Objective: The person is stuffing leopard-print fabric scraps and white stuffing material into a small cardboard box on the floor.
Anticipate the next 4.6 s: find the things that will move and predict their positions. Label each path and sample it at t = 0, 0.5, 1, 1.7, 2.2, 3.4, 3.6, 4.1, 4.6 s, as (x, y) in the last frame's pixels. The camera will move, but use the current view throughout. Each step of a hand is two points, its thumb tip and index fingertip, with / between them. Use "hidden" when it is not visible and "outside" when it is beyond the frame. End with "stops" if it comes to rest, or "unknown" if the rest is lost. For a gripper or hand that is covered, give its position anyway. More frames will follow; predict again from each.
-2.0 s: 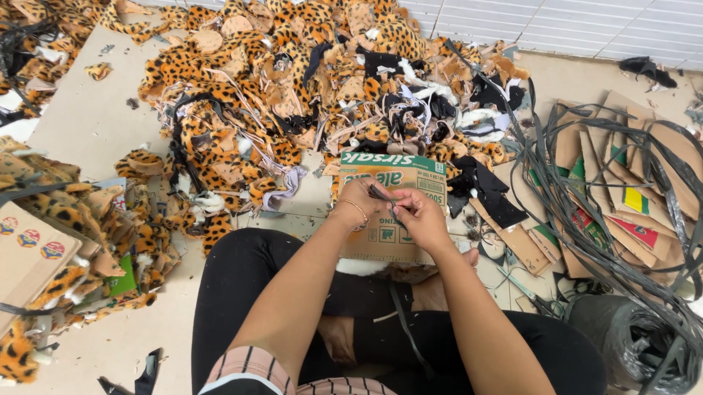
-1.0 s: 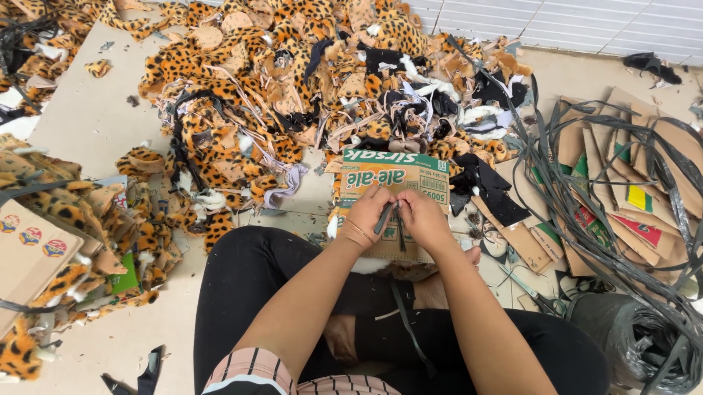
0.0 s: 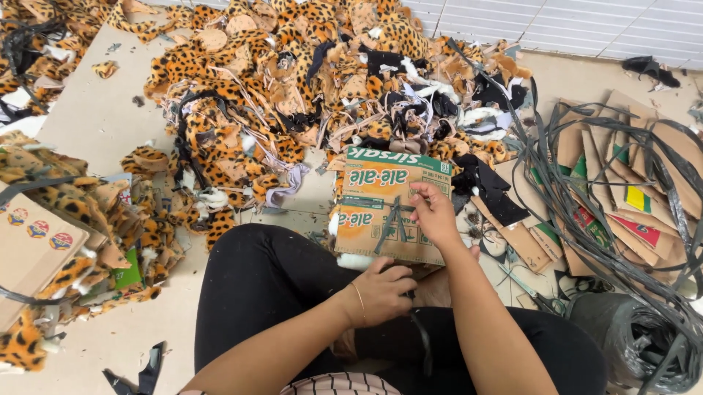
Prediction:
ale-ale cardboard bundle of fabric scraps: (393, 205) (393, 205) (393, 205) (388, 204) (388, 197) (393, 208) (392, 210) (405, 211) (407, 211)
black plastic tying strap: (413, 311) (417, 242) (399, 211) (390, 209) (393, 216) (401, 194) (399, 205) stops
left hand: (409, 310)/(402, 305) (416, 244)/(419, 240) (403, 213)/(397, 206) (402, 214)/(392, 209) (394, 208)/(394, 205) (405, 212)/(397, 205) (407, 211)/(402, 203) (400, 196)/(397, 194) (406, 198)/(402, 195)
right hand: (416, 195)/(410, 187) (405, 203)/(401, 187) (410, 199)/(402, 188) (371, 150)/(375, 156) (385, 129)/(389, 120) (427, 152)/(422, 146) (415, 197)/(413, 187) (401, 214)/(403, 208) (412, 214)/(406, 209)

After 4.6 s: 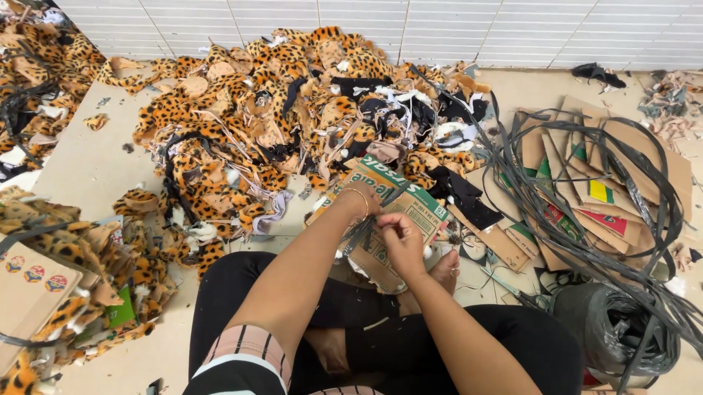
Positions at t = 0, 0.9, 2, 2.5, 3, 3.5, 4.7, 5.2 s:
left hand: (382, 212)/(378, 209) (386, 207)/(384, 210) (362, 203)/(353, 201) (371, 195)/(369, 191) (369, 195)/(366, 191) (380, 215)/(378, 202) (378, 213)/(378, 218) (378, 221)/(373, 202)
right hand: (385, 225)/(379, 221) (379, 224)/(376, 221) (392, 222)/(394, 223) (385, 235)/(380, 233) (388, 246)/(375, 218) (388, 247)/(378, 221) (384, 210)/(387, 206) (381, 215)/(384, 214)

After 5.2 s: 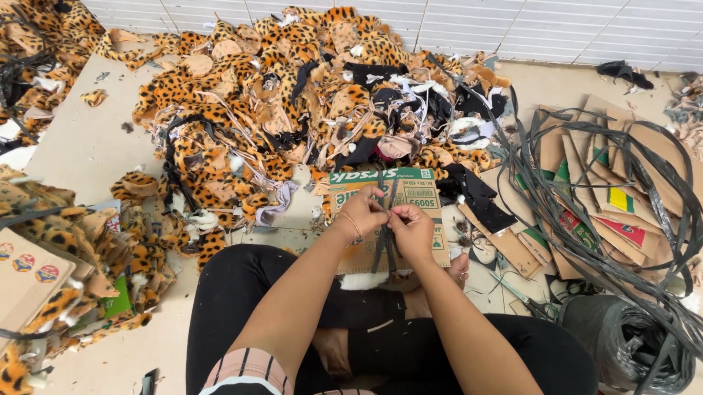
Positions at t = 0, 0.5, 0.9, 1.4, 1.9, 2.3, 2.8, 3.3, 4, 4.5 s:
ale-ale cardboard bundle of fabric scraps: (388, 219) (388, 219) (388, 219) (388, 219) (388, 219) (387, 224) (381, 219) (328, 211) (129, 359) outside
black plastic tying strap: (387, 214) (383, 217) (384, 218) (385, 219) (386, 220) (388, 224) (383, 219) (327, 223) (130, 375) outside
left hand: (387, 219)/(383, 198) (375, 217)/(375, 203) (379, 218)/(378, 209) (384, 222)/(378, 219) (370, 204)/(355, 198) (351, 199)/(340, 217) (342, 212)/(348, 219) (255, 224)/(262, 215) outside/(83, 394) outside
right hand: (390, 212)/(393, 212) (383, 224)/(386, 216) (388, 220)/(384, 220) (393, 221)/(387, 215) (423, 208)/(431, 204) (409, 201)/(426, 223) (423, 211)/(422, 218) (382, 218)/(377, 194) (199, 325)/(211, 274) outside/(83, 385)

